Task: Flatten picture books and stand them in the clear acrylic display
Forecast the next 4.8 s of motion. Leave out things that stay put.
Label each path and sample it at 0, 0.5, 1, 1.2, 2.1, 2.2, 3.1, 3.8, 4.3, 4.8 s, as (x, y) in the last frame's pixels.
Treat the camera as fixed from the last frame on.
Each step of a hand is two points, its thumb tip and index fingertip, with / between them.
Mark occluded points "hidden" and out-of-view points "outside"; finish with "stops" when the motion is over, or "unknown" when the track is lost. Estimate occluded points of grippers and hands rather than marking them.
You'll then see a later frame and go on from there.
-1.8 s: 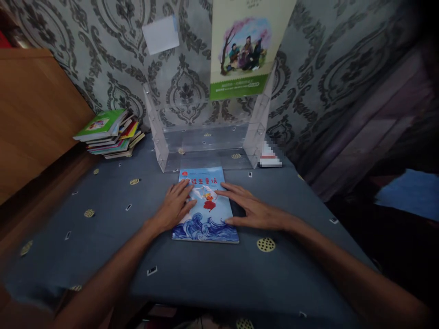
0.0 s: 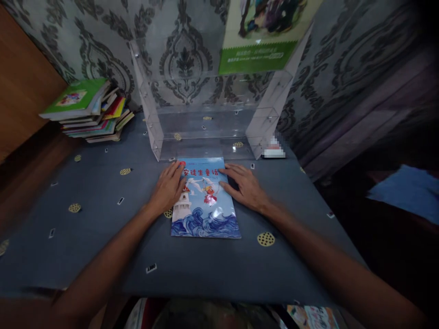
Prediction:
blue fairy-tale picture book: (203, 194) (204, 194) (202, 194) (201, 194) (188, 203) (187, 203) (190, 203) (188, 204) (199, 196) (202, 192)
left hand: (185, 178)/(185, 166) (185, 178)/(185, 167) (182, 178)/(183, 167) (182, 178)/(183, 167) (221, 192)/(212, 181) (222, 191)/(213, 180) (220, 185)/(213, 182) (181, 249)/(199, 208) (199, 237)/(207, 209) (207, 231)/(211, 211)
right hand: (221, 182)/(217, 171) (224, 181)/(217, 172) (222, 181)/(216, 172) (223, 182)/(216, 173) (240, 174)/(232, 165) (240, 175)/(233, 164) (239, 175)/(231, 164) (230, 186)/(220, 175) stops

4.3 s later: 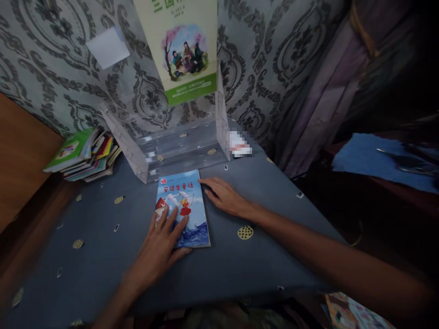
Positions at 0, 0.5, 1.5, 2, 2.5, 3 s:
blue fairy-tale picture book: (181, 207) (182, 203) (181, 205) (180, 201) (182, 182) (179, 158)
left hand: (187, 245)/(189, 217) (191, 237)/(193, 218) (158, 197)/(154, 191) (163, 202)/(159, 191) (145, 164)/(157, 167) (151, 147)/(161, 147)
right hand: (206, 191)/(195, 183) (204, 191)/(195, 183) (193, 224)/(186, 200) (193, 204)/(195, 178) (202, 147)/(201, 162) (205, 117)/(207, 142)

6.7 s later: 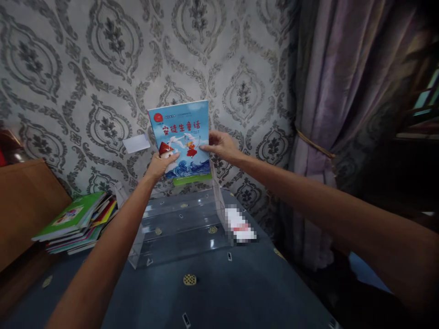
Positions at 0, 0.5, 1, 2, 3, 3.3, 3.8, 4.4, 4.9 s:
blue fairy-tale picture book: (183, 143) (186, 147) (182, 153) stops
left hand: (180, 153)/(171, 153) (178, 154)/(173, 156) (172, 158)/(165, 149) (168, 149)/(169, 146) (166, 152)/(167, 148) (166, 151)/(167, 151) (164, 150)/(165, 153) (152, 185)/(154, 180) (158, 276)/(165, 273)
right hand: (198, 148)/(200, 143) (202, 146)/(206, 143) (204, 146)/(205, 150) (205, 147)/(206, 157) (204, 147)/(205, 158) (205, 148)/(204, 156) (206, 146)/(202, 151) (215, 155)/(211, 162) (175, 280)/(177, 282)

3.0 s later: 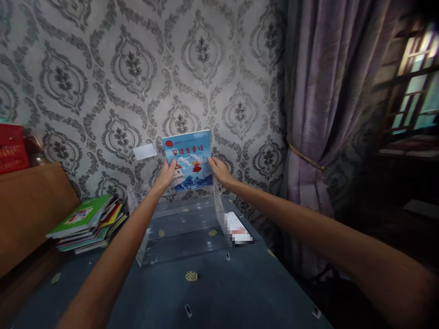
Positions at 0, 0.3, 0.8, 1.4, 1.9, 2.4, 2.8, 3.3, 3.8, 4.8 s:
bright green picture book: (80, 216) (80, 216) (80, 216) (80, 216) (80, 216) (80, 216) (80, 216) (81, 214) (81, 218) (80, 239)
left hand: (174, 159)/(174, 156) (174, 159)/(174, 159) (172, 158)/(173, 160) (163, 187)/(164, 183) (164, 270)/(170, 268) (118, 251)/(124, 254) (87, 230)/(80, 221) (87, 226)/(87, 223) (83, 232)/(85, 222) (87, 255)/(93, 244)
right hand: (207, 157)/(208, 166) (208, 157)/(206, 164) (209, 156)/(205, 160) (216, 163)/(212, 169) (181, 269)/(181, 274) (168, 290)/(168, 296) (168, 291)/(167, 296) (168, 288)/(168, 296) (169, 289)/(167, 297) (167, 292)/(167, 299)

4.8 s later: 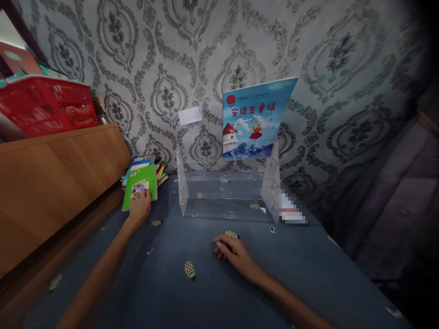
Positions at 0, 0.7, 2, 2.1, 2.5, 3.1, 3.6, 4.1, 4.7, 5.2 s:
bright green picture book: (140, 186) (151, 222) (160, 235) (161, 238) (165, 244) (196, 262) (259, 297) outside (297, 299) outside
left hand: (146, 199)/(148, 192) (163, 220)/(162, 221) (159, 212)/(154, 210) (159, 213)/(155, 211) (162, 218)/(157, 214) (176, 237)/(166, 236) (218, 251)/(206, 246) (260, 253)/(260, 249) (249, 256)/(260, 251) (240, 272)/(237, 250)
right hand: (215, 241)/(211, 245) (213, 244)/(211, 246) (216, 245)/(211, 248) (216, 245)/(211, 247) (215, 245)/(211, 247) (249, 230)/(245, 231) (278, 234)/(273, 234) (275, 242)/(267, 240) (279, 250)/(269, 247) (283, 251)/(273, 244)

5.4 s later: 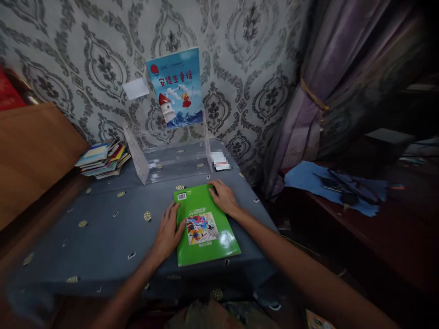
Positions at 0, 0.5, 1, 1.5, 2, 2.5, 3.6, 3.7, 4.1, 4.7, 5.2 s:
bright green picture book: (202, 224) (200, 213) stops
left hand: (183, 219)/(180, 204) (184, 205)/(184, 195) (186, 197)/(186, 189) (188, 195)/(188, 188) (189, 194)/(192, 187) (205, 189)/(210, 184) (214, 189)/(217, 182) (214, 189)/(217, 182) (214, 189)/(216, 182) (213, 190)/(216, 183) (213, 190)/(217, 188)
right hand: (211, 190)/(206, 185) (215, 185)/(210, 179) (215, 185)/(209, 179) (215, 185)/(209, 180) (218, 177)/(215, 174) (218, 180)/(213, 174) stops

